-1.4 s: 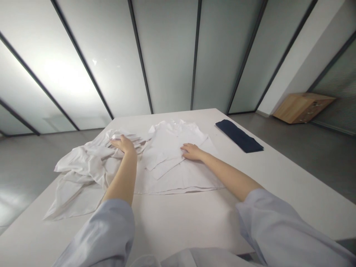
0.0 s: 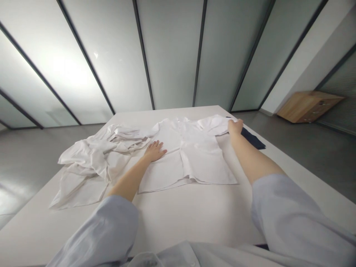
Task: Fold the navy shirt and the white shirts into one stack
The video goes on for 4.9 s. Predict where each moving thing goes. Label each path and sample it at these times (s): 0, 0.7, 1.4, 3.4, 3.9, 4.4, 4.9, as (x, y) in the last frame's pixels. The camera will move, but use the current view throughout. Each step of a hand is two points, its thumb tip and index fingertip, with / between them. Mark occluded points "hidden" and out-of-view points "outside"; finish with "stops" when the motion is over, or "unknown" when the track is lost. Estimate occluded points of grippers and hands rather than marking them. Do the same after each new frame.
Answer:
white collared long-sleeved shirt: hidden (182, 154) (182, 159) (180, 166) (177, 168) (180, 166) (181, 166)
left hand: (165, 150)/(162, 143) (166, 151)/(160, 148) (170, 147)/(165, 141) (169, 135)/(168, 134) (167, 126)/(166, 125) (179, 146)/(175, 141) (174, 143)/(171, 138)

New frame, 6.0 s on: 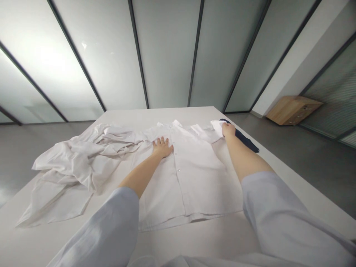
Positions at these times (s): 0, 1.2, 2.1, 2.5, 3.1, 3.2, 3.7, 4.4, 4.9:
left hand: (173, 145)/(167, 139) (165, 145)/(166, 144) (154, 166)/(150, 166) (158, 153)/(157, 146) stops
right hand: (224, 123)/(221, 127) (201, 142)/(201, 139) (201, 140)/(203, 139) (198, 136)/(200, 136) (192, 138)/(194, 134) (186, 139)/(190, 135) (201, 138)/(205, 136) (186, 145)/(191, 140) (189, 144)/(194, 139)

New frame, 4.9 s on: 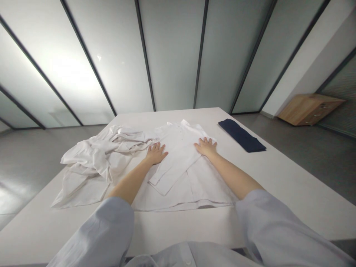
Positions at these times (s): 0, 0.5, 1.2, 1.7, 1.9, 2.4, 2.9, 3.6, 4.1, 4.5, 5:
right hand: (195, 143)/(199, 139) (195, 144)/(199, 140) (196, 145)/(200, 141) (185, 124)/(179, 124) (191, 129)/(188, 127) (209, 139)/(208, 139) (217, 149)/(214, 146) (223, 149)/(222, 150) (194, 153)/(195, 146) (194, 153)/(197, 146) (194, 146)/(196, 141)

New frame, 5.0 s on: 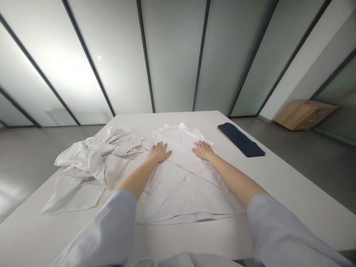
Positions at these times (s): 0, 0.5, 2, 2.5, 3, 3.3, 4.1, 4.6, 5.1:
white collared long-sleeved shirt: (182, 165) (182, 175) (181, 189) (180, 188) (180, 188) (180, 189) (181, 187) (181, 177) (181, 160)
left hand: (170, 151)/(166, 144) (170, 155)/(165, 150) (169, 138)/(168, 142) (166, 135)/(167, 136) (167, 135)/(165, 134) (166, 139)/(164, 133) (169, 146)/(163, 138) (177, 162)/(168, 152) (176, 153)/(170, 146)
right hand: (193, 149)/(195, 143) (191, 150)/(194, 148) (185, 140)/(186, 143) (187, 135)/(185, 135) (188, 134)/(187, 135) (189, 138)/(187, 136) (190, 142)/(193, 136) (180, 161)/(187, 151) (180, 145)/(186, 139)

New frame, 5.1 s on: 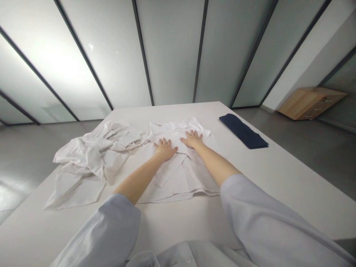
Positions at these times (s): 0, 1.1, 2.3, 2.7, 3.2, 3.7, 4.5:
white collared long-sleeved shirt: (181, 154) (182, 146) (180, 142) (179, 142) (180, 143) stops
right hand: (180, 139)/(186, 133) (185, 139)/(189, 135) (192, 153)/(189, 151) (193, 154)/(190, 152) (189, 158)/(186, 159) (184, 168)/(186, 165) (219, 159)/(209, 157)

